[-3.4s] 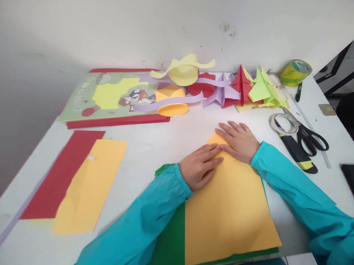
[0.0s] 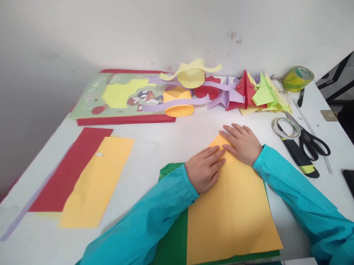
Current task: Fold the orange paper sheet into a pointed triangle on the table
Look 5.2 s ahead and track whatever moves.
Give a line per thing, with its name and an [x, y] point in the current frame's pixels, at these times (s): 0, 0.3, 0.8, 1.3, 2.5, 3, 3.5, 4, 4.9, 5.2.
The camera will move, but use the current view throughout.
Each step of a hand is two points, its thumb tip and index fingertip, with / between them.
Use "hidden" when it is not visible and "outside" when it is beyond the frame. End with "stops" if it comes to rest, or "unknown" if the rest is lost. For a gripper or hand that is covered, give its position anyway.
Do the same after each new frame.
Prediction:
right hand: [224, 144]/[220, 131] [222, 142]/[221, 125] [221, 129]/[220, 117] [219, 129]/[222, 117] [219, 132]/[222, 118] [219, 133]/[222, 118] [219, 133]/[222, 118] [219, 132]/[222, 118] [226, 144]/[222, 132] [223, 147]/[219, 133]

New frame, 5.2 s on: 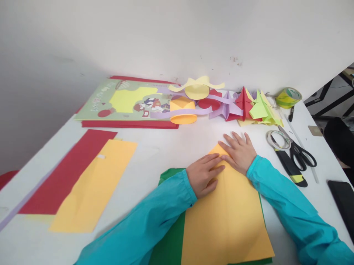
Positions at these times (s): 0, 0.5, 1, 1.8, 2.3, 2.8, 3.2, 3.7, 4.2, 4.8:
right hand: [222, 155]/[218, 142] [222, 155]/[221, 142] [223, 154]/[221, 141] [236, 173]/[235, 154] [245, 178]/[243, 161] [256, 178]/[251, 168] [236, 154]/[232, 145] [223, 151]/[221, 140] [223, 152]/[222, 141] [223, 151]/[222, 143]

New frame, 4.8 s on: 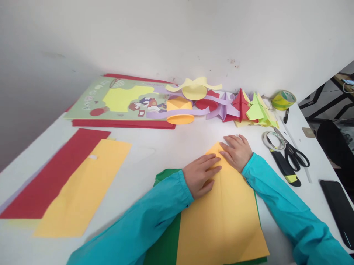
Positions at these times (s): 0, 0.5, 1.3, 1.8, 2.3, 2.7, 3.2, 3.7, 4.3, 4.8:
right hand: [220, 151]/[219, 144] [219, 153]/[217, 142] [221, 153]/[219, 144] [227, 157]/[224, 149] [235, 164]/[233, 157] [243, 179]/[242, 167] [255, 173]/[247, 166] [221, 154]/[221, 146] [219, 150]/[219, 142] [222, 157]/[217, 155]

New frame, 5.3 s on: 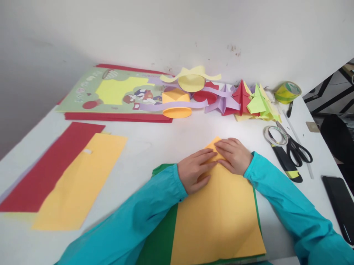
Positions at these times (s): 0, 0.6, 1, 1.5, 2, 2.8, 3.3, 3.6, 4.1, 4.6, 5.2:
left hand: [208, 176]/[219, 163] [208, 175]/[219, 165] [208, 176]/[219, 164] [208, 176]/[220, 164] [204, 168]/[214, 162] [211, 149]/[221, 141] [206, 153]/[220, 144] [196, 162]/[213, 153] [175, 181]/[195, 171] [182, 170]/[198, 158] [208, 146]/[218, 140]

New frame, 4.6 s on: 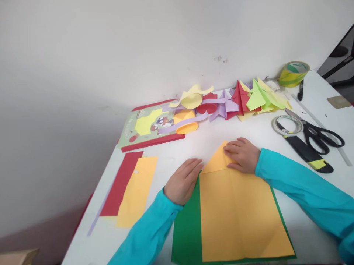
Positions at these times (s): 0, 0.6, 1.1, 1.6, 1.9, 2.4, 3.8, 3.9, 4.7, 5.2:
left hand: [196, 175]/[207, 163] [217, 150]/[225, 142] [218, 150]/[225, 141] [220, 150]/[225, 142] [219, 151]/[225, 142] [219, 151]/[224, 141] [219, 150]/[224, 142] [219, 150]/[225, 142] [221, 151]/[226, 145] [223, 159]/[229, 153]
right hand: [226, 165]/[223, 153] [226, 166]/[223, 151] [226, 166]/[223, 152] [226, 166]/[223, 151] [226, 166]/[223, 151] [226, 166]/[223, 151] [226, 166]/[222, 151] [226, 166]/[222, 151] [224, 165]/[223, 144] [225, 165]/[223, 142]

